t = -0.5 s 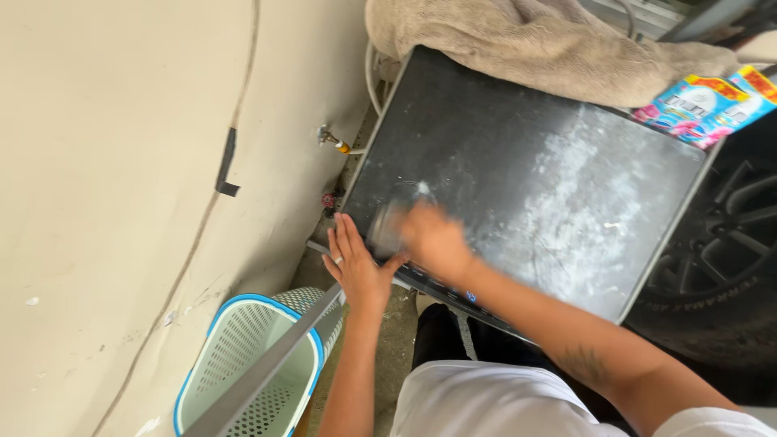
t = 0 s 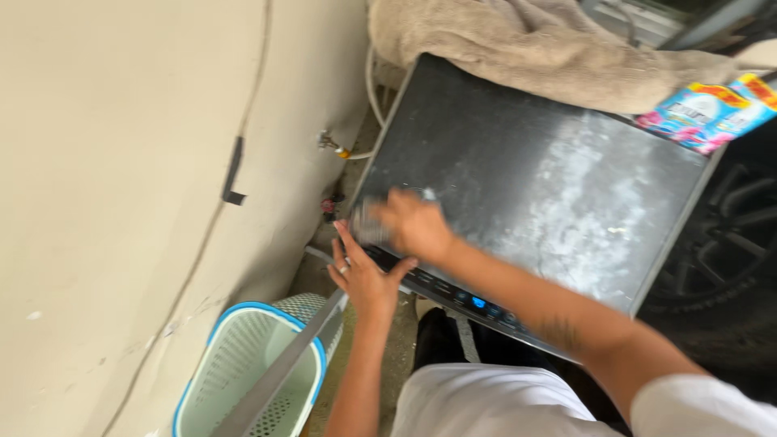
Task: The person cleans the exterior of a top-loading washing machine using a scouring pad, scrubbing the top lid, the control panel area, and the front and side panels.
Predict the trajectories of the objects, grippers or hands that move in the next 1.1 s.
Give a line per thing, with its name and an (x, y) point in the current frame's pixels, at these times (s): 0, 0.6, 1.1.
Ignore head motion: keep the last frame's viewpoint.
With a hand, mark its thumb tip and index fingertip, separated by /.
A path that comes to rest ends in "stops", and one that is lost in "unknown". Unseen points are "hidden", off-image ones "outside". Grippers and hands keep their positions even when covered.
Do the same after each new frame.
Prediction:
gray scouring pad: (370, 218) (608, 218) (657, 213)
left hand: (418, 263)/(335, 226) (434, 271)/(401, 224) (519, 293)/(505, 240)
right hand: (403, 218)/(388, 190) (605, 250)/(600, 233) (645, 255)/(640, 234)

